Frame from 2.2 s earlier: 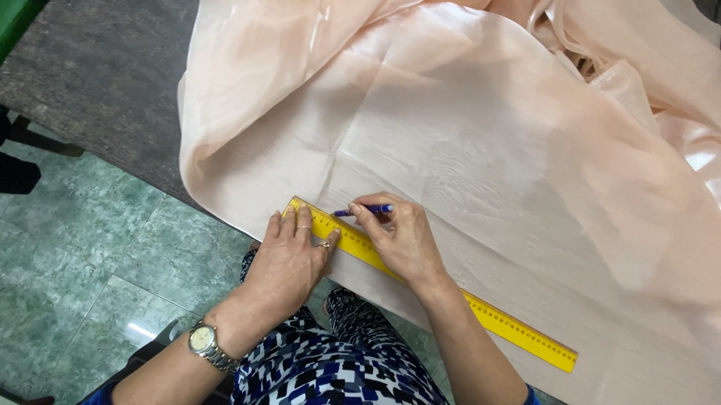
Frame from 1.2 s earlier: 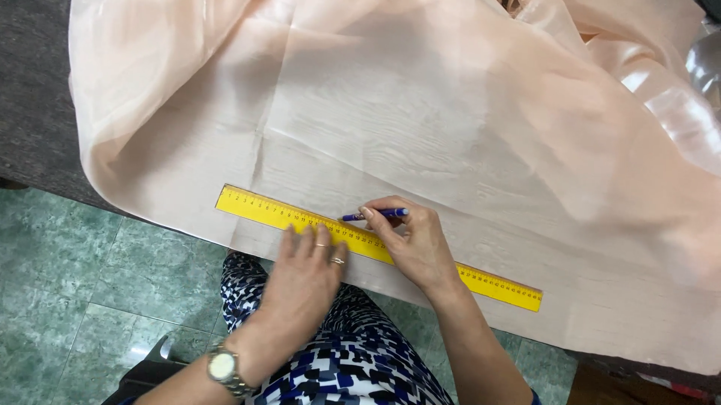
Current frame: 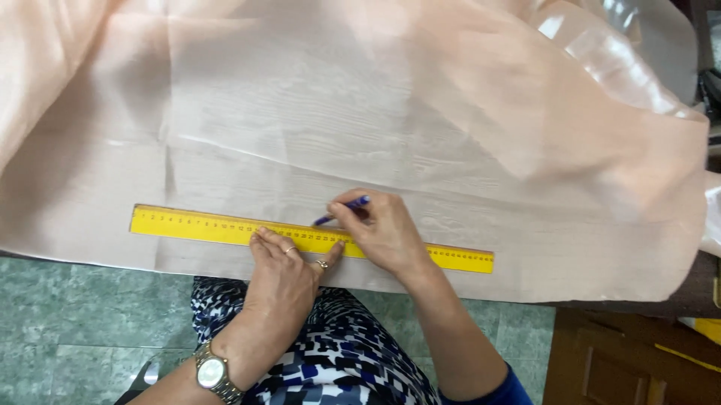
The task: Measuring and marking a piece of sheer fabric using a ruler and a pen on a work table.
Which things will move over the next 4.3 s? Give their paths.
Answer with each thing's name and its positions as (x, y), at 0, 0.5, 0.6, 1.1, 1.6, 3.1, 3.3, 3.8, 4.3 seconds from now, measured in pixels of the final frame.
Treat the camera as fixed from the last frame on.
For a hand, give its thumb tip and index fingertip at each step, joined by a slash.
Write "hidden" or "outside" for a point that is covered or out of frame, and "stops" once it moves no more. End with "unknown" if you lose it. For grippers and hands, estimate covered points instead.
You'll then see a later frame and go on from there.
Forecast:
yellow ruler: (315, 240) (315, 239) (315, 239) (312, 236) (308, 240) (307, 242) (305, 242) (304, 242) (332, 244)
blue pen: (341, 210) (399, 215) (398, 216) (386, 220) (432, 230) (502, 246) (533, 251) (518, 295) (517, 292)
left hand: (310, 269)/(342, 241) (308, 268)/(341, 240) (308, 271)/(340, 239) (354, 264)/(384, 239) (353, 269)/(383, 244) (402, 282)/(442, 257) (400, 282)/(440, 257) (248, 229)/(238, 224) (132, 217)/(126, 219)
right hand: (331, 208)/(327, 207) (392, 207)/(384, 214) (390, 207)/(383, 213) (379, 215)/(375, 219) (425, 222)/(418, 225) (499, 237)/(486, 241) (527, 244)/(519, 245) (516, 264)/(494, 264) (515, 262)/(498, 264)

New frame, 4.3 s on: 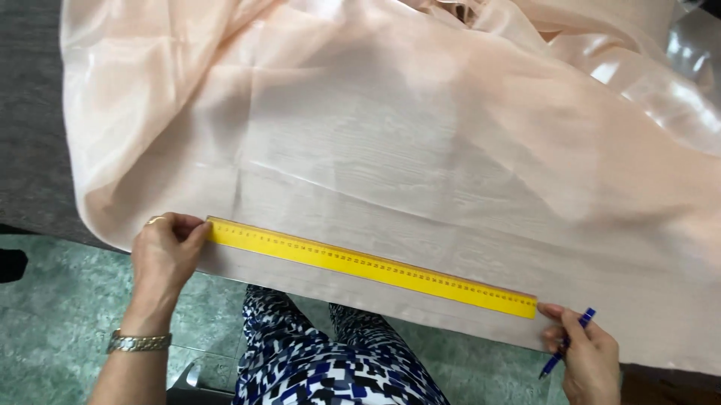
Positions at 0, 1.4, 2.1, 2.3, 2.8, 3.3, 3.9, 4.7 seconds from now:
yellow ruler: (373, 268) (383, 254) (349, 249) (346, 251) (342, 249) (346, 249) (354, 251) (343, 248)
blue pen: (568, 343) (576, 330) (572, 332) (571, 333) (568, 330) (573, 329) (571, 311) (556, 326)
left hand: (207, 225)/(202, 227) (213, 204)/(209, 217) (200, 205)/(192, 214) (195, 205)/(192, 217) (197, 204)/(195, 215) (195, 208)/(190, 216) (209, 208)/(202, 215) (201, 205)/(199, 218)
right hand: (566, 309)/(546, 310) (575, 295)/(557, 298) (569, 298)/(547, 296) (570, 299)/(547, 297) (568, 299)/(547, 295) (570, 295)/(549, 294) (600, 280)/(574, 300) (589, 300)/(558, 316)

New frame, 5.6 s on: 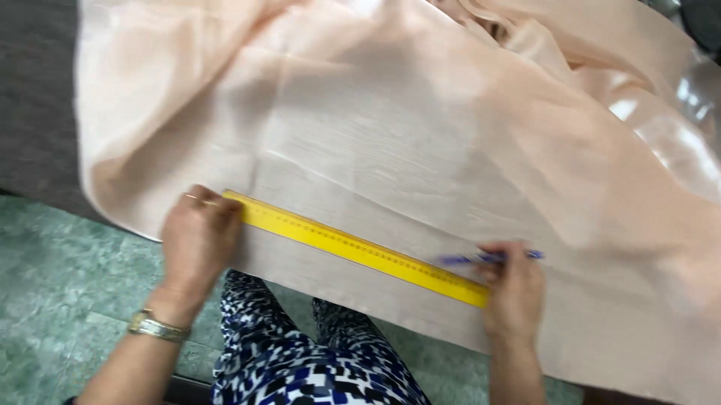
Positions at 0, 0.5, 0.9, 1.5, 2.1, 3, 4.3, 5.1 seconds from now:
yellow ruler: (367, 254) (385, 263) (383, 263) (380, 260) (376, 255) (373, 254) (363, 251) (363, 251)
blue pen: (488, 258) (268, 192) (253, 195) (293, 204) (355, 221) (439, 245) (471, 259) (519, 278)
left hand: (236, 210)/(240, 207) (254, 242)/(256, 221) (257, 253)/(270, 223) (258, 256)/(280, 225) (263, 265)/(288, 239) (328, 284)/(349, 249) (419, 312)/(443, 279) (448, 316)/(470, 293)
right hand: (494, 272)/(485, 247) (262, 190)/(257, 183) (244, 197)/(237, 190) (285, 205)/(280, 201) (349, 215)/(342, 213) (436, 240)/(426, 239) (470, 251)/(462, 254) (518, 271)/(506, 270)

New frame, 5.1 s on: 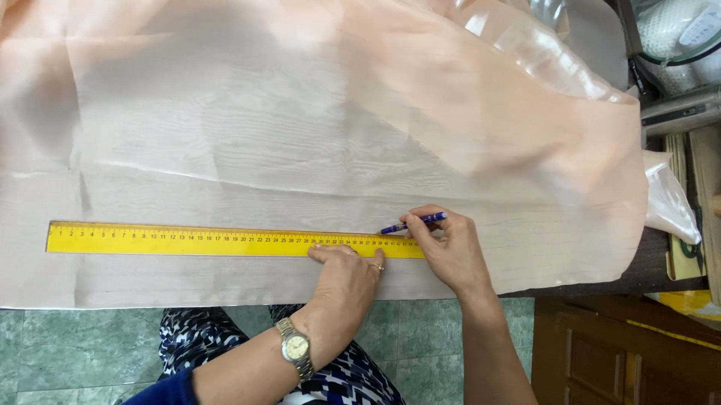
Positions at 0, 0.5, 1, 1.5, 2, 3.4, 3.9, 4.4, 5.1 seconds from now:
yellow ruler: (257, 243) (255, 244) (255, 245) (276, 246) (287, 245) (252, 233) (248, 235) (250, 235) (253, 233)
blue pen: (411, 224) (462, 226) (484, 274) (474, 279) (477, 277) (475, 267) stops
left hand: (361, 281)/(380, 250) (362, 275)/(398, 246) (241, 258)/(242, 232) (60, 244)/(52, 245) (55, 240)/(55, 245) (55, 221)/(56, 236) unknown
right hand: (407, 217)/(399, 219) (459, 218)/(451, 222) (486, 245)/(466, 251) (475, 247)/(457, 252) (481, 245)/(461, 253) (473, 237)/(456, 243) (474, 240)/(457, 247) (471, 239)/(452, 243) (472, 239)/(452, 243)

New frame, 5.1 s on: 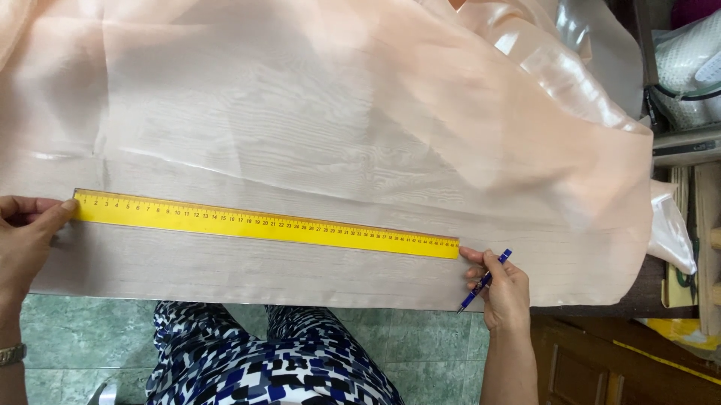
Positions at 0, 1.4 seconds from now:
yellow ruler: (274, 227) (313, 223)
blue pen: (484, 281) (174, 172)
left hand: (72, 200)/(59, 210) (149, 257)/(150, 204)
right hand: (487, 251)/(467, 253) (166, 176)/(162, 167)

